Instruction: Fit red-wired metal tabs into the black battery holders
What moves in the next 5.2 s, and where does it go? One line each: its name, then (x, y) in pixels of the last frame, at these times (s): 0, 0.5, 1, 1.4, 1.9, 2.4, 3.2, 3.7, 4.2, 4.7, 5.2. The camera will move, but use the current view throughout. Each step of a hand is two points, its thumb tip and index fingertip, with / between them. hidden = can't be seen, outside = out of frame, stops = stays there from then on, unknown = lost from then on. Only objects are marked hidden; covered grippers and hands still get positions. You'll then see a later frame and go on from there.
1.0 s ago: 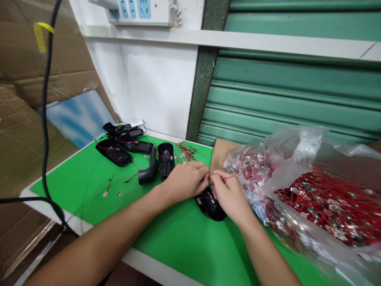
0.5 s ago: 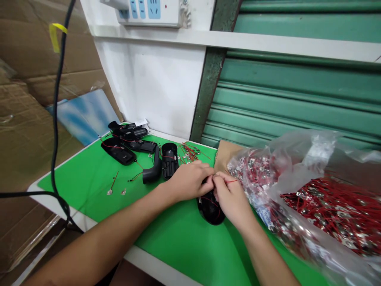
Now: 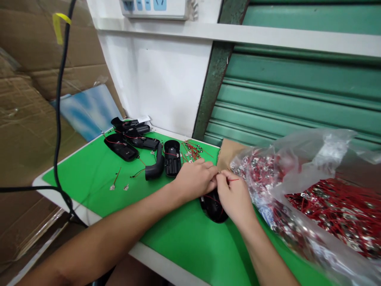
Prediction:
red-wired metal tab: (226, 177) (225, 174) (224, 177) (225, 177) (224, 177) (224, 173) (223, 176) (223, 166) (220, 165) (218, 163) (221, 168)
left hand: (214, 177)/(211, 177) (214, 175)/(210, 177) (214, 177)/(210, 178) (215, 177)/(210, 179) (214, 178)/(210, 179) (212, 170)/(213, 172) (223, 175)/(218, 183) (227, 169)/(224, 177) (221, 168)/(220, 166) (220, 167)/(222, 167) (222, 172)/(224, 171)

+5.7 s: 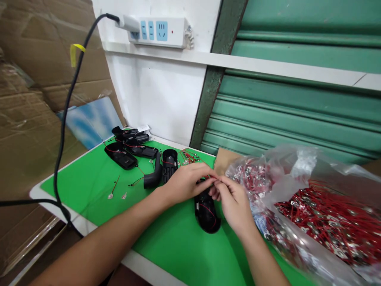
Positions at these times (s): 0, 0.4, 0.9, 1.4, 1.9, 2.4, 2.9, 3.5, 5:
left hand: (215, 180)/(217, 179) (213, 183)/(217, 181) (215, 184)/(217, 181) (216, 183)/(217, 180) (217, 183)/(217, 182) (217, 183)/(217, 181) (215, 177)/(217, 176) (216, 179)/(219, 178) (224, 184)/(218, 183)
right hand: (213, 181)/(210, 190) (214, 183)/(209, 189) (217, 183)/(213, 193) (218, 182)/(215, 190) (219, 183)/(213, 188) (218, 182)/(212, 188) (215, 179)/(210, 185) (216, 179)/(211, 187) (218, 177)/(220, 178)

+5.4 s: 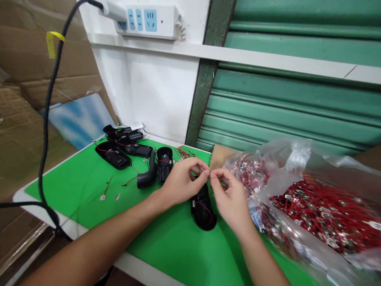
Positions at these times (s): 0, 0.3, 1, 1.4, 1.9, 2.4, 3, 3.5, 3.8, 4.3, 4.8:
red-wired metal tab: (210, 172) (209, 173) (208, 176) (210, 172) (208, 178) (210, 179) stops
left hand: (208, 172)/(209, 173) (209, 176)/(212, 175) (207, 176)/(206, 177) (212, 172)/(207, 178) (205, 178)/(204, 180) (208, 182)/(204, 185) (207, 182)/(204, 184) (206, 185)/(202, 188) (208, 183)/(204, 192) (205, 185)/(201, 190) (204, 186)/(199, 188)
right hand: (210, 173)/(208, 176) (209, 174)/(209, 181) (207, 174)/(209, 175) (209, 174)/(209, 175) (210, 179)/(208, 188) (210, 181)/(211, 192) (209, 183)/(209, 192) (210, 182)/(215, 193) (209, 182)/(212, 196) (210, 181)/(213, 195) (206, 184)/(208, 196)

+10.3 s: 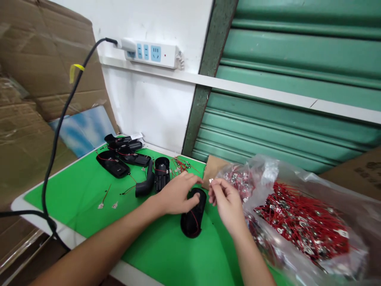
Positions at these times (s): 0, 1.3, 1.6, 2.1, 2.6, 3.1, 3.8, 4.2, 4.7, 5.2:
black battery holder: (193, 213) (202, 178) (200, 180) (200, 181) (190, 189) (180, 202) (176, 199) (175, 198) (176, 200) (178, 199)
red-wired metal tab: (211, 182) (207, 177) (204, 181) (214, 177) (193, 187) (188, 190) (185, 195) stops
left hand: (200, 195)/(203, 187) (199, 181)/(197, 172) (198, 184)/(197, 172) (199, 178)/(196, 167) (188, 159)/(191, 169) (184, 169)/(192, 174) (188, 173)/(192, 178) (189, 171)/(192, 182) stops
right hand: (209, 180)/(208, 189) (209, 181)/(208, 178) (209, 184)/(204, 180) (216, 179)/(218, 172) (197, 188)/(198, 180) (196, 192)/(193, 175) (193, 197)/(188, 176) (193, 196)/(187, 178) (192, 197)/(182, 181) (187, 195)/(190, 186)

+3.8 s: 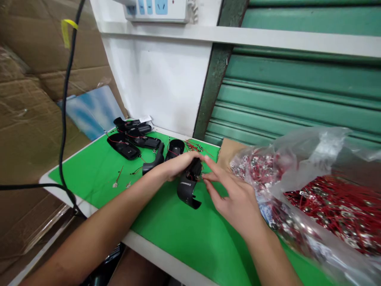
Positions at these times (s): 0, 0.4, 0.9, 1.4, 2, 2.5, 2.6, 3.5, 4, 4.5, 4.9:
black battery holder: (190, 182) (188, 181) (189, 182) (192, 182) (196, 182) (204, 179) (205, 180) (213, 170) stops
red-wired metal tab: (200, 177) (201, 178) (200, 179) (199, 177) (201, 178) (207, 181) (208, 180) (215, 176) stops
left hand: (202, 155)/(206, 161) (203, 154)/(206, 165) (204, 155)/(207, 165) (204, 152)/(208, 164) (205, 149)/(210, 153) (211, 140)/(219, 146) (209, 140)/(218, 147) (218, 169)/(221, 156) (214, 172)/(220, 160) stops
right hand: (209, 180)/(205, 155) (209, 179)/(203, 157) (208, 180)/(197, 162) (203, 178)/(205, 168) (207, 177)/(209, 170) (213, 175)/(219, 154) (209, 176)/(214, 158) (216, 172)/(218, 164) (214, 175)/(215, 167) (214, 175)/(217, 167) (214, 174)/(216, 163)

